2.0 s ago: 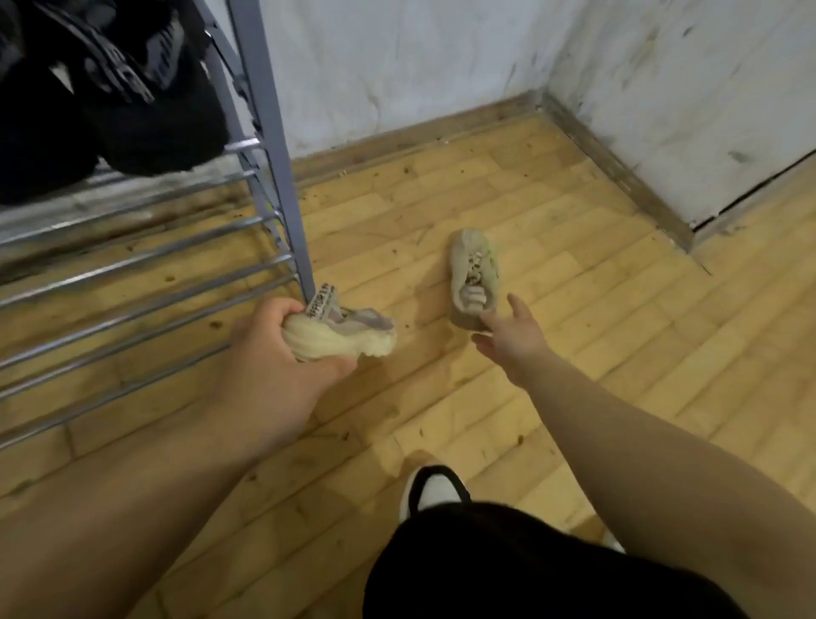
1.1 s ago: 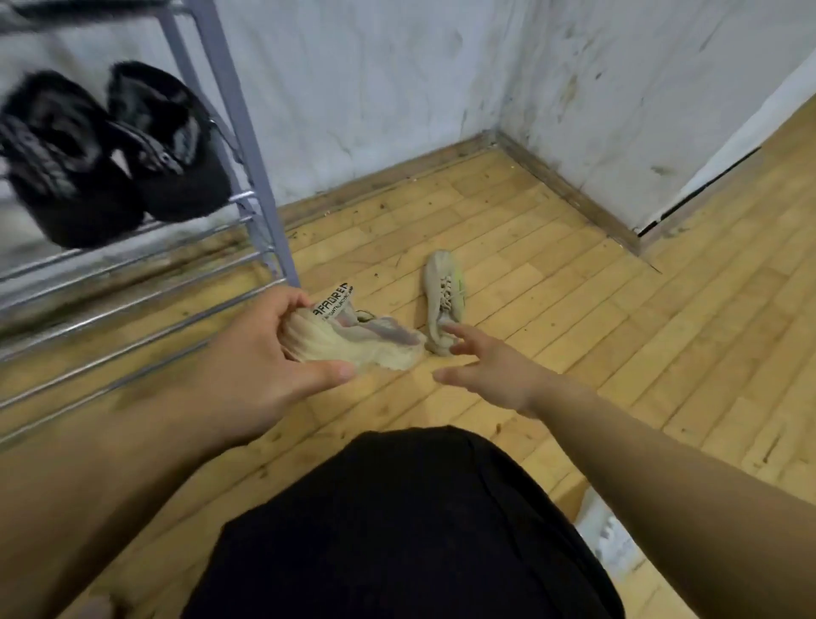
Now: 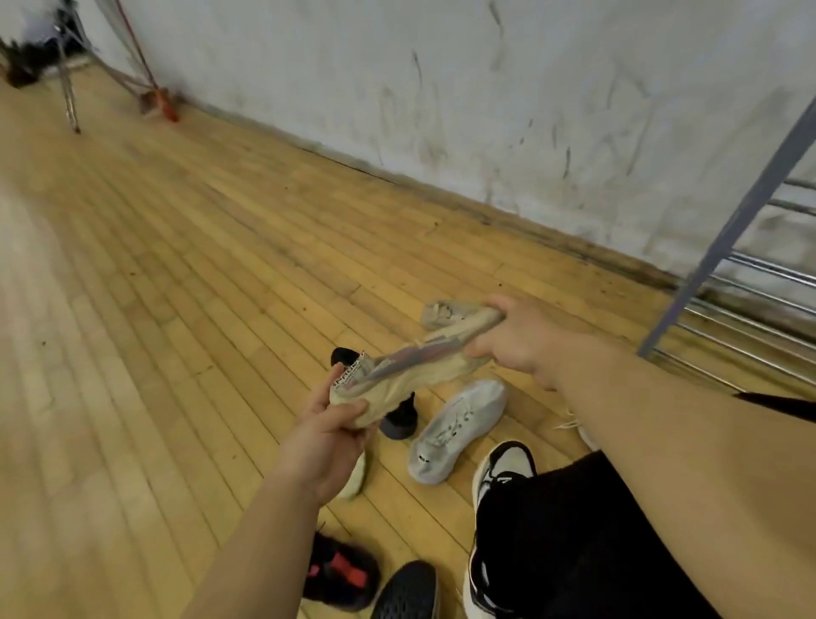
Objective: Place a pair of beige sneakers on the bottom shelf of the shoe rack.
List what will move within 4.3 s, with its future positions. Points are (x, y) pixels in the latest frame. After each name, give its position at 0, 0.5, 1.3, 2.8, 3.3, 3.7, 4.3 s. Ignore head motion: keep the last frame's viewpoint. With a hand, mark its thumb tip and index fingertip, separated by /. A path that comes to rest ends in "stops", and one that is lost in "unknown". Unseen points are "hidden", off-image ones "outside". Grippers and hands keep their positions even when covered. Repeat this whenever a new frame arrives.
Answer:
beige sneaker with grey and pink trim: (411, 366) (415, 359) (417, 361) outside outside outside outside
beige sneaker with grey and pink trim: (353, 475) (353, 475) (353, 475) outside outside outside outside
left hand: (369, 412)/(349, 367) (390, 412)/(371, 373) (378, 465)/(342, 417) outside outside outside outside
right hand: (463, 362)/(477, 305) (434, 330)/(459, 292) (425, 348)/(425, 299) outside outside outside outside

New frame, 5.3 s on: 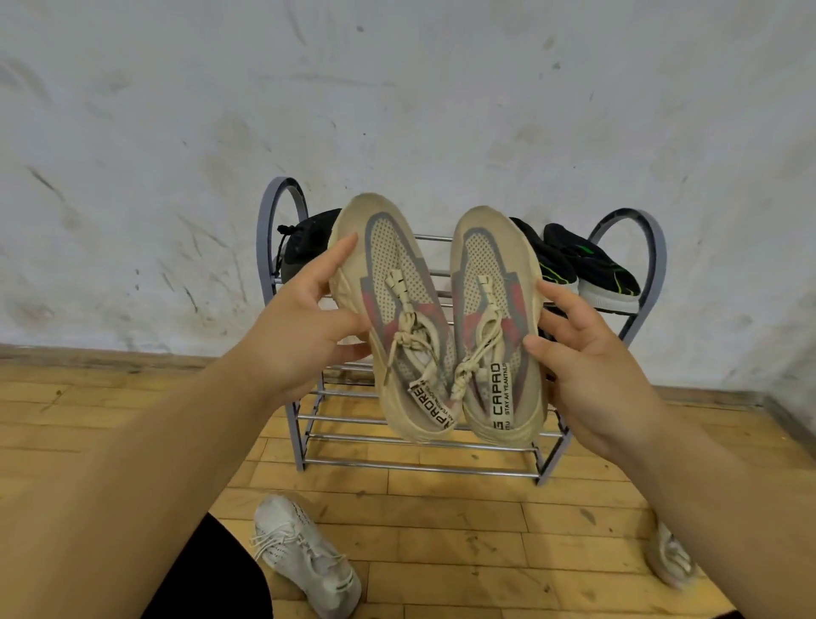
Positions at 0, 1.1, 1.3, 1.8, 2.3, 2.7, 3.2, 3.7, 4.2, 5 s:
beige sneaker with grey and pink trim: (395, 319) (367, 395) (360, 466) (420, 524) (453, 467) (459, 433) (454, 432) (475, 434) (472, 432) (469, 425)
beige sneaker with grey and pink trim: (497, 327) (500, 410) (518, 489) (546, 540) (505, 461) (502, 430) (503, 429) (513, 426) stops
left hand: (371, 321)/(359, 234) (343, 407)/(375, 341) (345, 472)/(378, 409) (426, 517)/(431, 479) (458, 465)/(449, 441) (467, 427)/(462, 417) (473, 469)/(460, 443) (491, 469)/(477, 437) (483, 463)/(472, 442) (494, 461)/(479, 436)
right hand: (525, 334)/(528, 279) (524, 400)/(498, 368) (529, 466)/(493, 437) (551, 520)/(518, 491) (517, 467)/(507, 439) (504, 429)/(504, 414) (493, 473)/(497, 445) (519, 469)/(504, 444) (513, 473)/(509, 444) (513, 473)/(509, 444)

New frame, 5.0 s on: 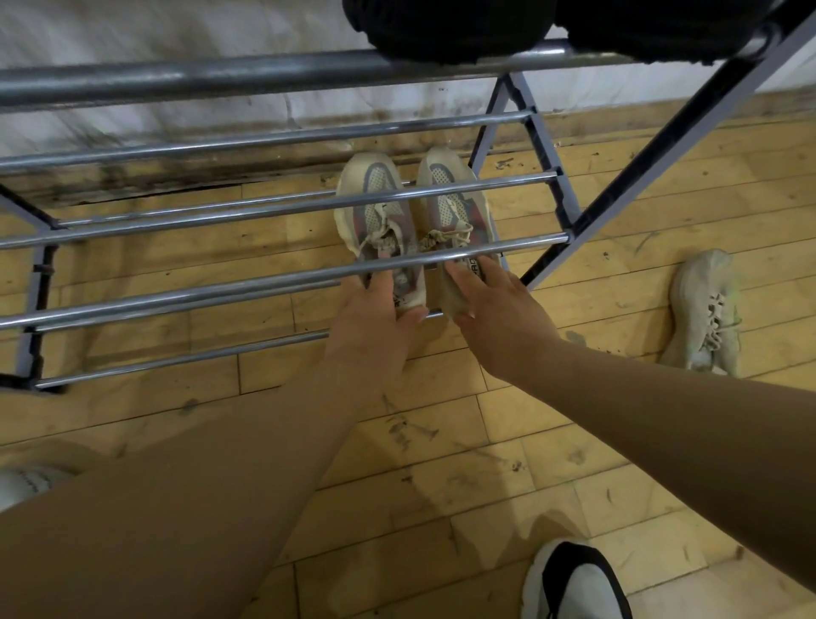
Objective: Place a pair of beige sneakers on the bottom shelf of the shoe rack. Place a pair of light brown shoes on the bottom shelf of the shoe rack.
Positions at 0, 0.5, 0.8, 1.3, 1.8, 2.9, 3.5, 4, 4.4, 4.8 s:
light brown shoe with lime stripe: (704, 316) (704, 316) (704, 316) (740, 349) (760, 441) outside outside outside outside hidden
left hand: (424, 304)/(393, 260) (448, 367)/(411, 290) (526, 418)/(491, 346) (629, 467)/(590, 361) unknown
right hand: (462, 310)/(452, 261) (532, 361)/(528, 312) (659, 383)/(720, 348) (770, 430)/(805, 371) outside unknown

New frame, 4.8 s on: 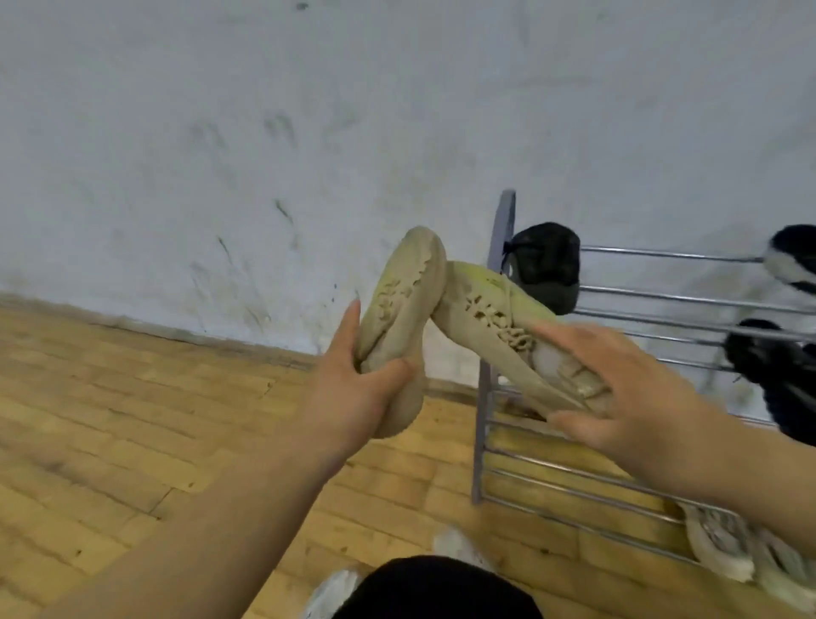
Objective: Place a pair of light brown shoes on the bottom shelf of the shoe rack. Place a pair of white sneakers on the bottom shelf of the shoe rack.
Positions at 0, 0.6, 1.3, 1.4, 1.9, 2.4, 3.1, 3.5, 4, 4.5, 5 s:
light brown shoe with lime stripe: (520, 340) outside outside outside outside (721, 613) (591, 483) (582, 464) (570, 458) (544, 468) (544, 468)
light brown shoe with lime stripe and round logo: (402, 325) outside outside outside (684, 513) (497, 555) (533, 472) (523, 448) (516, 449) (509, 463) (509, 463)
white sneaker with green heel stripe: (459, 549) (459, 549) (459, 549) (459, 549) (459, 549) (459, 549) (459, 549) (459, 549) (459, 549) (459, 549) (465, 580)
left hand: (413, 351)/(354, 288) outside/(789, 290) outside/(802, 245) (807, 361)/(802, 248) (607, 526)/(669, 471) (468, 562)/(507, 518) (535, 508)/(520, 469) (541, 509)/(523, 459) (513, 504)/(505, 464) (485, 566)/(471, 523) (457, 588)/(446, 544)
right hand: (542, 417)/(530, 316) outside outside outside outside outside/(703, 575) (598, 515)/(600, 490) (567, 504)/(591, 475) (552, 488)/(574, 464) (531, 589)/(534, 555) (478, 574)/(471, 529)

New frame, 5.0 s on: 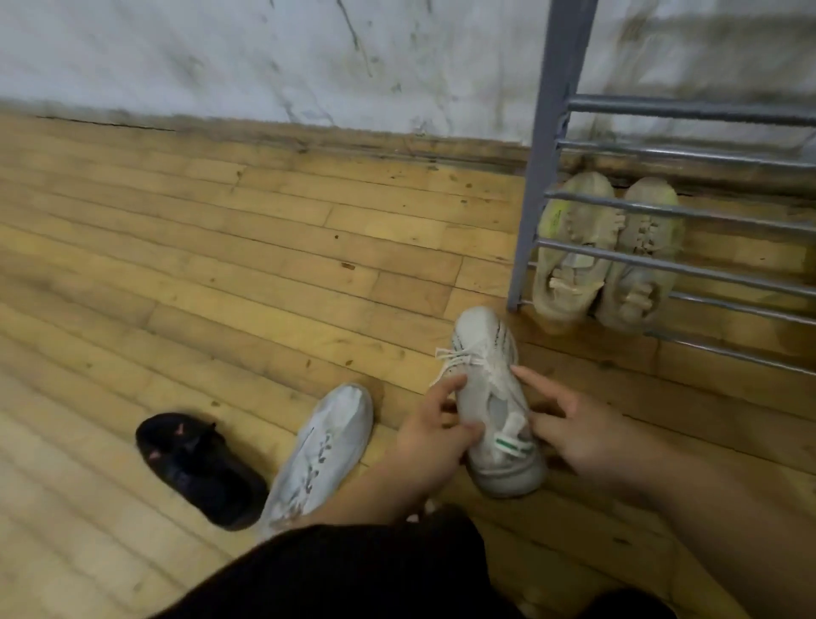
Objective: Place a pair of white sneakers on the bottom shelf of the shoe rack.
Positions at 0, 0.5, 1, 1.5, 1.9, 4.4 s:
white sneaker with green heel stripe: (493, 401) (44, 372) outside hidden hidden outside
white sneaker with green heel stripe: (625, 605) (625, 605) (625, 605) hidden hidden outside
left hand: (480, 425)/(467, 373) (65, 434)/(76, 366) outside unknown
right hand: (510, 413)/(504, 362) (63, 372)/(56, 284) outside unknown

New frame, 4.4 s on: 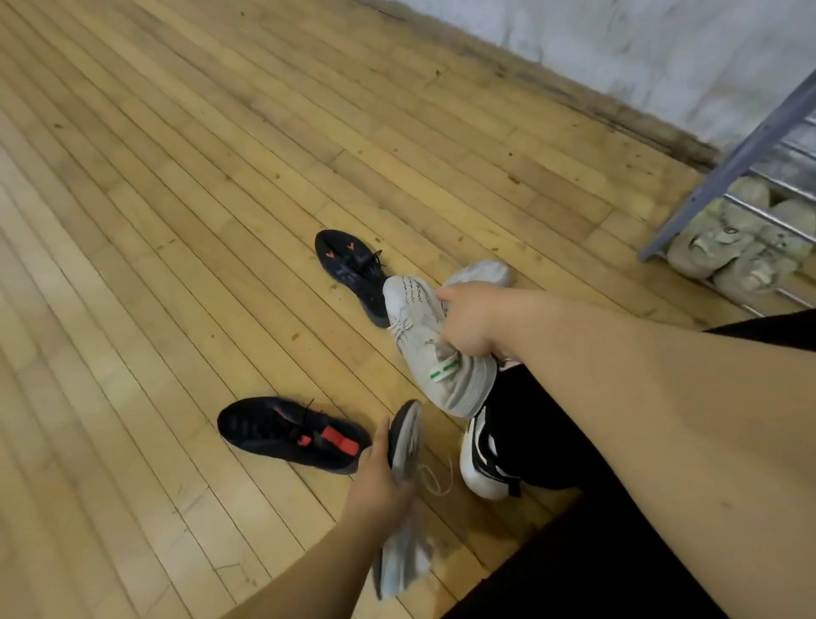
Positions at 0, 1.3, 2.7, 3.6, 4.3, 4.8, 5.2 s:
white sneaker with green heel stripe: (437, 345) hidden hidden outside outside outside outside
white sneaker with green heel stripe: (402, 500) outside outside outside outside stops

